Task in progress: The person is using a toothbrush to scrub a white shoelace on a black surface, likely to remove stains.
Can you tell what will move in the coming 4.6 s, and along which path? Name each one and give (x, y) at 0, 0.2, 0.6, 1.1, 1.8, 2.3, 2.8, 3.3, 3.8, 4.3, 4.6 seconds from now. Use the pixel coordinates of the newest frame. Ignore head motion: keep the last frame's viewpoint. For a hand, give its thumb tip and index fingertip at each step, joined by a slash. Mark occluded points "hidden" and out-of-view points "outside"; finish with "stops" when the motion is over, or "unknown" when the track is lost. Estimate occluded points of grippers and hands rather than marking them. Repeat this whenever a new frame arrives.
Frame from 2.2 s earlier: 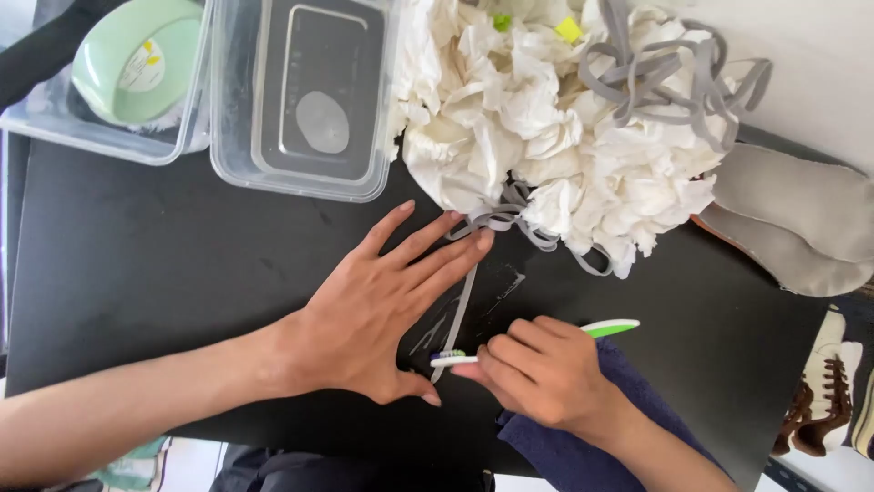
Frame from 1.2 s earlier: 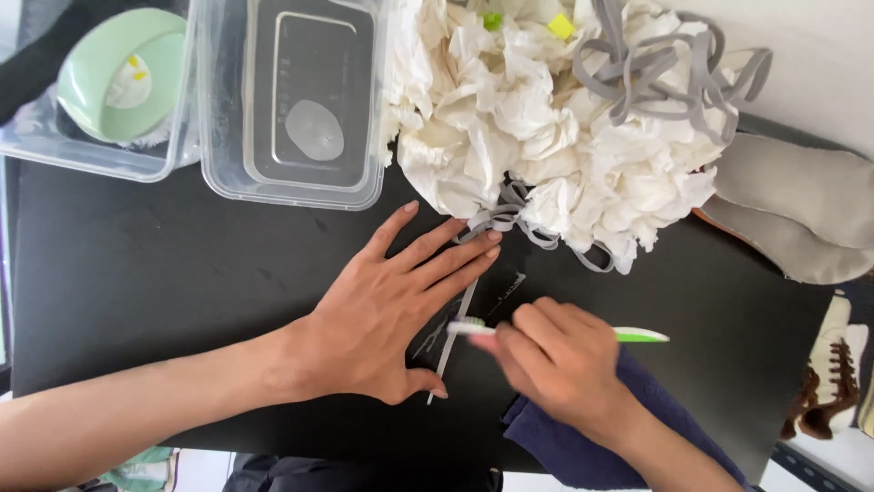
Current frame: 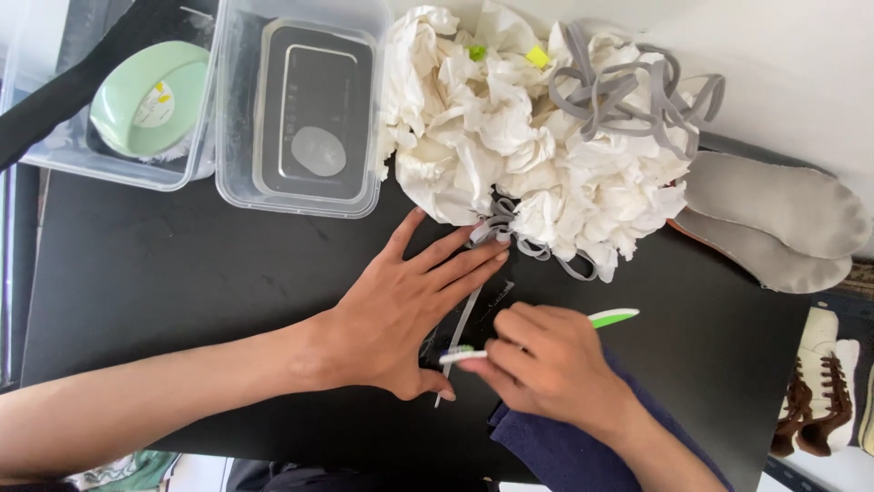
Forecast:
green and white toothbrush: (539, 335) (563, 310) (565, 313) (535, 327) (549, 312) (517, 336) (541, 329) (536, 325) (540, 319) (548, 304) (550, 303)
left hand: (458, 395)/(504, 258) (454, 397)/(501, 258) (456, 397)/(502, 252) (447, 399)/(482, 259) (425, 415)/(481, 261) (420, 420)/(481, 269) (421, 416)/(479, 268) (417, 419)/(479, 270) (421, 417)/(480, 270) (421, 419)/(480, 273) (431, 428)/(484, 272)
right hand: (455, 362)/(508, 361) (480, 313)/(519, 328) (483, 322)/(515, 341) (457, 349)/(506, 355) (464, 319)/(508, 330) (435, 356)/(473, 371) (453, 331)/(470, 344) (457, 335)/(464, 337) (452, 329)/(479, 340) (465, 314)/(503, 321) (466, 299)/(504, 315)

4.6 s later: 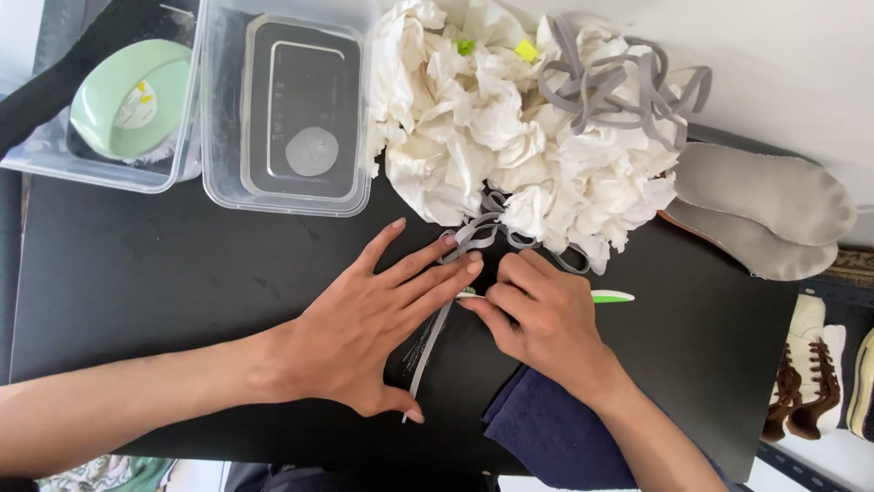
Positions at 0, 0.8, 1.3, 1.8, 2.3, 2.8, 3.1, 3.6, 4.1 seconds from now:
green and white toothbrush: (544, 295) (525, 336) (540, 310) (510, 337) (549, 294) (534, 326) (516, 343) (526, 338) (541, 327)
light grey flat shoelace: (456, 276) (453, 286) (448, 282) (450, 282) (452, 287) (455, 295) (447, 293) (445, 299) (456, 286)
left hand: (428, 424)/(477, 266) (438, 385)/(481, 266) (420, 413)/(483, 265) (423, 413)/(483, 266) (420, 416)/(484, 270) (425, 423)/(490, 277) (453, 382)/(487, 267) (434, 396)/(486, 265) (457, 367)/(482, 285)
right hand: (459, 294)/(498, 309) (446, 359)/(486, 360) (456, 310)/(501, 325) (429, 345)/(472, 356) (471, 282)/(506, 297) (455, 334)/(496, 345) (439, 353)/(480, 363) (446, 344)/(484, 354) (458, 319)/(490, 332)

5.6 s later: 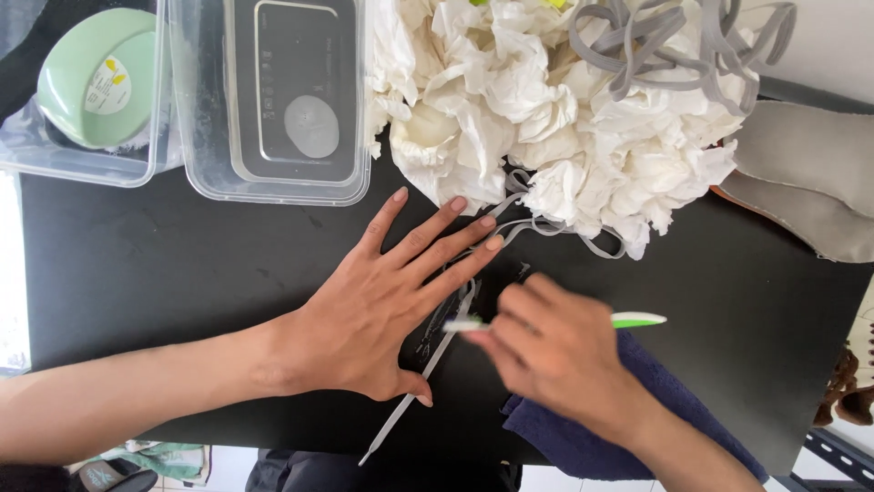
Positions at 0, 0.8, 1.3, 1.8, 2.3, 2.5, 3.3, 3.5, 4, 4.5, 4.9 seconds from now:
green and white toothbrush: (554, 323) (547, 327) (591, 279) (582, 287) (560, 325) (572, 299) (566, 305) (556, 319) (557, 310) stops
light grey flat shoelace: (471, 287) (473, 284) (479, 278) (478, 268) (483, 275) (483, 269) (482, 272) (478, 275) (473, 275) (478, 272) (481, 269)
left hand: (436, 409)/(500, 241) (439, 408)/(495, 240) (440, 407)/(496, 241) (430, 415)/(506, 309) (453, 371)/(480, 361) (464, 384)/(481, 357) (474, 399)/(487, 364) (472, 384)/(484, 360) (465, 383)/(481, 363) (471, 384)/(478, 367) (473, 389)/(478, 369)
right hand: (460, 329)/(504, 342) (454, 332)/(493, 347) (499, 269)/(541, 290) (499, 273)/(541, 296) (473, 321)/(518, 343) (482, 296)/(528, 311) (477, 308)/(524, 319) (468, 321)/(516, 338) (463, 317)/(528, 339) (465, 331)/(519, 335) (460, 323)/(515, 336)

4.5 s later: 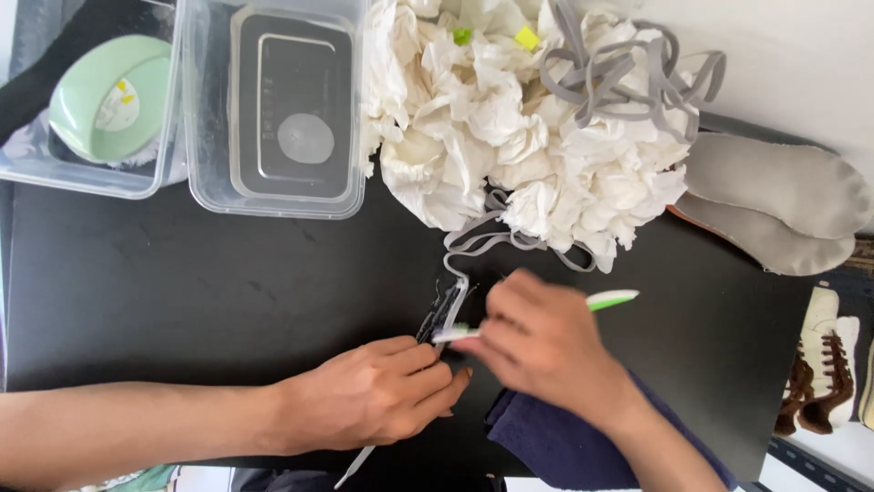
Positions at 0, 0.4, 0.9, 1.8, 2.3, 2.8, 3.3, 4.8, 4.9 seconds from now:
green and white toothbrush: (535, 316) (531, 319) (566, 284) (532, 334) (563, 296) (551, 312) (558, 302) (550, 313) (535, 323)
left hand: (457, 390)/(462, 374) (458, 395)/(462, 376) (462, 397)/(466, 371) (457, 406)/(455, 379) (459, 416)/(472, 377) (463, 409)/(473, 344) (458, 364)/(459, 310) (461, 380)/(441, 351) (461, 382)/(438, 350)
right hand: (450, 339)/(500, 342) (445, 333)/(496, 344) (476, 274)/(525, 292) (444, 348)/(493, 361) (482, 281)/(525, 305) (465, 310)/(508, 325) (477, 292)/(518, 313) (464, 318)/(507, 335) (451, 323)/(502, 346)

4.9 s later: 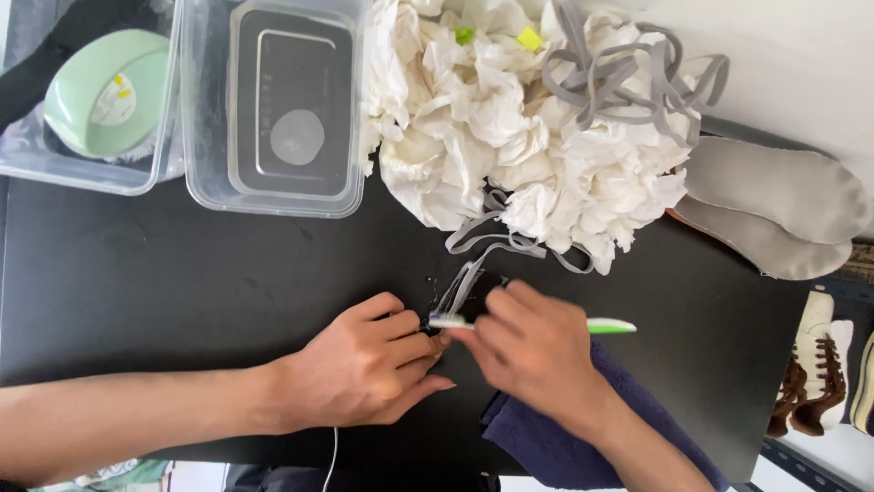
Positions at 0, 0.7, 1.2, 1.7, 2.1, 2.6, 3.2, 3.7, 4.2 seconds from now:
green and white toothbrush: (533, 324) (563, 296) (549, 316) (540, 322) (543, 313) (555, 305) (562, 313) (548, 311) (547, 318)
light grey flat shoelace: (464, 282) (464, 293) (467, 293) (463, 295) (462, 298) (459, 304) stops
left hand: (457, 382)/(435, 350) (456, 384)/(439, 347) (456, 371)/(447, 340) (461, 383)/(433, 344) (459, 385)/(443, 337) (458, 381)/(435, 351) (453, 384)/(422, 364) (456, 386)/(432, 358) (458, 377)/(445, 336)
right hand: (448, 323)/(499, 347) (475, 286)/(522, 306) (469, 309)/(510, 327) (450, 318)/(497, 338) (467, 308)/(503, 331) (474, 290)/(518, 315) (470, 306)/(519, 327) (465, 308)/(506, 327) (466, 306)/(510, 332)

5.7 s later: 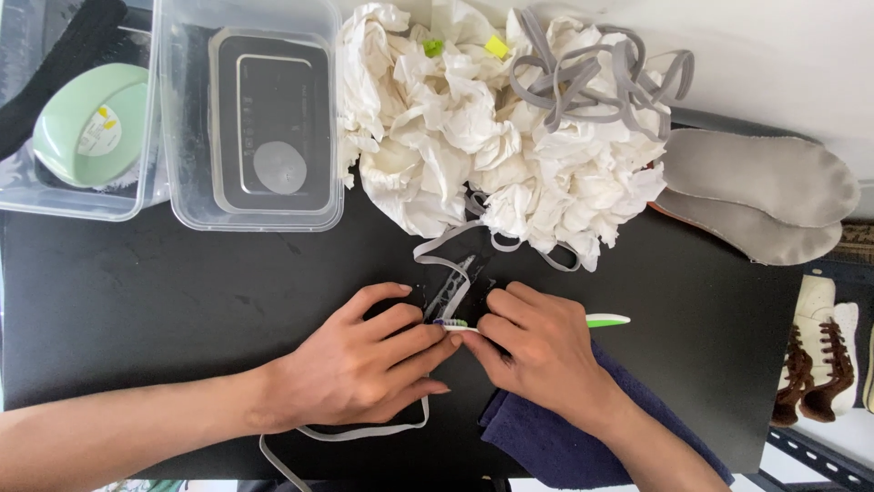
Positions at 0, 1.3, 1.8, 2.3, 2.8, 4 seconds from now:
green and white toothbrush: (533, 324) (550, 317) (557, 298) (565, 297) (538, 319) (546, 318)
light grey flat shoelace: (448, 313) (449, 319) (447, 322) (445, 327) (438, 342) (442, 336)
left hand: (451, 383)/(456, 340) (445, 407)/(454, 341) (448, 392)/(452, 342) (448, 398)/(445, 353) (452, 410)/(423, 379) (447, 385)/(464, 335)
right hand: (460, 320)/(496, 341) (464, 307)/(512, 331) (469, 285)/(516, 308) (477, 287)/(518, 304) (443, 335)/(500, 341) (463, 319)/(503, 332)

